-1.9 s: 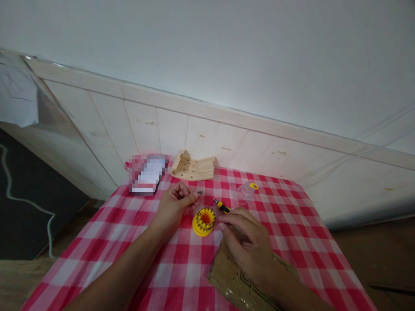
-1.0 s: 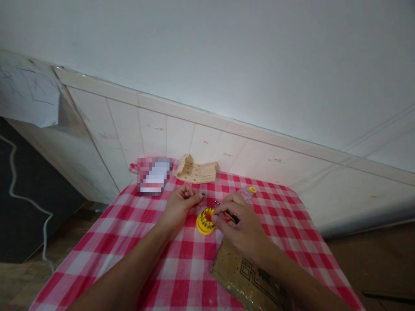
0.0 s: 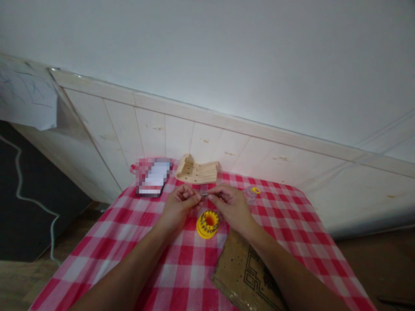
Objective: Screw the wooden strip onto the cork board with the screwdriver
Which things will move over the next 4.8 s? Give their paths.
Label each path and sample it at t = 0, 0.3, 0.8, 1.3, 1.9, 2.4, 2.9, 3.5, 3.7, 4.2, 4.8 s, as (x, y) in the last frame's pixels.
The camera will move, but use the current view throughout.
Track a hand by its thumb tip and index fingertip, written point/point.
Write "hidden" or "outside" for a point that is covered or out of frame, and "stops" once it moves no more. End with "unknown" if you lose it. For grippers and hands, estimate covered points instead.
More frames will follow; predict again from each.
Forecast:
right hand: (211, 195)/(206, 194) (212, 196)/(207, 195) (213, 198)/(207, 200) (214, 199)/(205, 198) (211, 196)/(206, 198) (210, 197)/(208, 200) (210, 197)/(208, 202) stops

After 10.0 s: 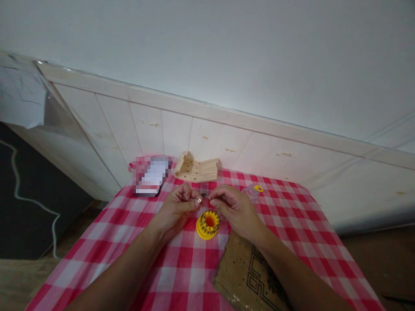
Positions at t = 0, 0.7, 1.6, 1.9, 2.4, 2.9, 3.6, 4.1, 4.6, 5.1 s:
small metal screwdriver bit: (208, 199) (206, 201) (205, 204) (206, 204) (208, 202) (208, 202) (206, 202) (240, 174) (225, 226) (219, 231)
left hand: (203, 202)/(186, 201) (204, 203)/(190, 199) (206, 205)/(190, 199) (205, 204)/(189, 199) (205, 204)/(189, 199) (206, 203)/(190, 199) (205, 203)/(188, 198) (202, 194)/(194, 195) stops
right hand: (212, 200)/(209, 201) (211, 201)/(207, 199) (212, 206)/(209, 199) (211, 205)/(209, 201) (211, 203)/(211, 198) (210, 201)/(210, 198) (211, 204)/(205, 203) (244, 174)/(240, 176) (229, 229)/(226, 228) (224, 232)/(220, 232)

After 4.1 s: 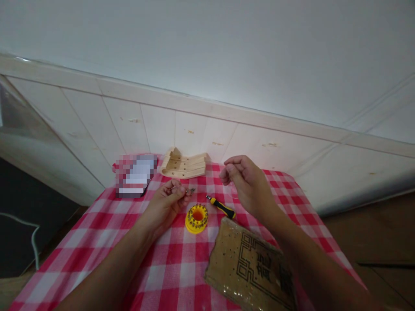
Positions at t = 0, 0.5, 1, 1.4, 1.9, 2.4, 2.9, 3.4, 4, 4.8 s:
small metal screwdriver bit: (224, 165) (212, 218) (207, 224) (206, 224) (205, 205) (193, 204) (193, 205) (192, 206) (191, 207) hidden
right hand: (228, 165)/(224, 167) (217, 220)/(213, 219) (211, 224)/(208, 224) (211, 226)/(206, 226) (210, 203)/(207, 208) (196, 202)/(192, 207) (198, 201)/(194, 207) (196, 203)/(192, 210) (195, 207)/(191, 211) (197, 222)/(187, 221)

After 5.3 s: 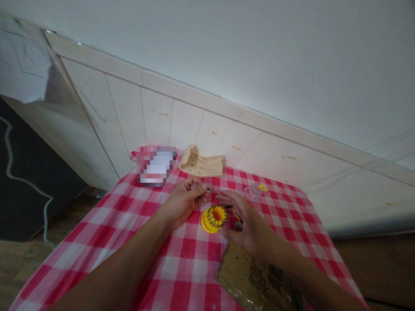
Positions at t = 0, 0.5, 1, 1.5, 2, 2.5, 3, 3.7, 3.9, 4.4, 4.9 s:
yellow round screwdriver bit holder: (214, 219) (214, 221) (214, 218) (213, 219) (211, 221) (210, 224) (210, 223) (211, 225) (212, 224) (212, 228) (213, 221)
small metal screw: (206, 190) (210, 192) (211, 195) (212, 197) stops
left hand: (210, 184)/(201, 187) (213, 189)/(205, 191) (216, 192)/(207, 193) (216, 196)/(208, 196) (217, 195)/(208, 194) (215, 194)/(207, 195) (217, 195)/(207, 196) stops
right hand: (225, 229)/(218, 193) (224, 231)/(217, 199) (214, 230)/(216, 208) (221, 231)/(214, 210) (216, 234)/(213, 213) (212, 243)/(214, 214) (214, 236)/(215, 215) (212, 241)/(215, 214) (209, 244)/(213, 214) (216, 237)/(213, 217) (212, 235)/(218, 214)

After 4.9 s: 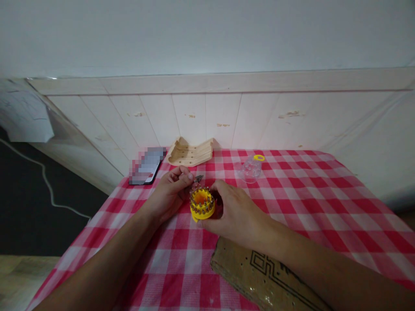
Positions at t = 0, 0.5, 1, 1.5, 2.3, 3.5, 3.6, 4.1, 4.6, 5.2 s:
right hand: (201, 219)/(206, 197) (198, 224)/(207, 200) (199, 226)/(209, 203) (215, 212)/(213, 206) (207, 212)/(203, 219) (207, 214)/(203, 221) (207, 215)/(202, 220) (210, 215)/(202, 222) (209, 210)/(204, 218) (209, 210)/(205, 215)

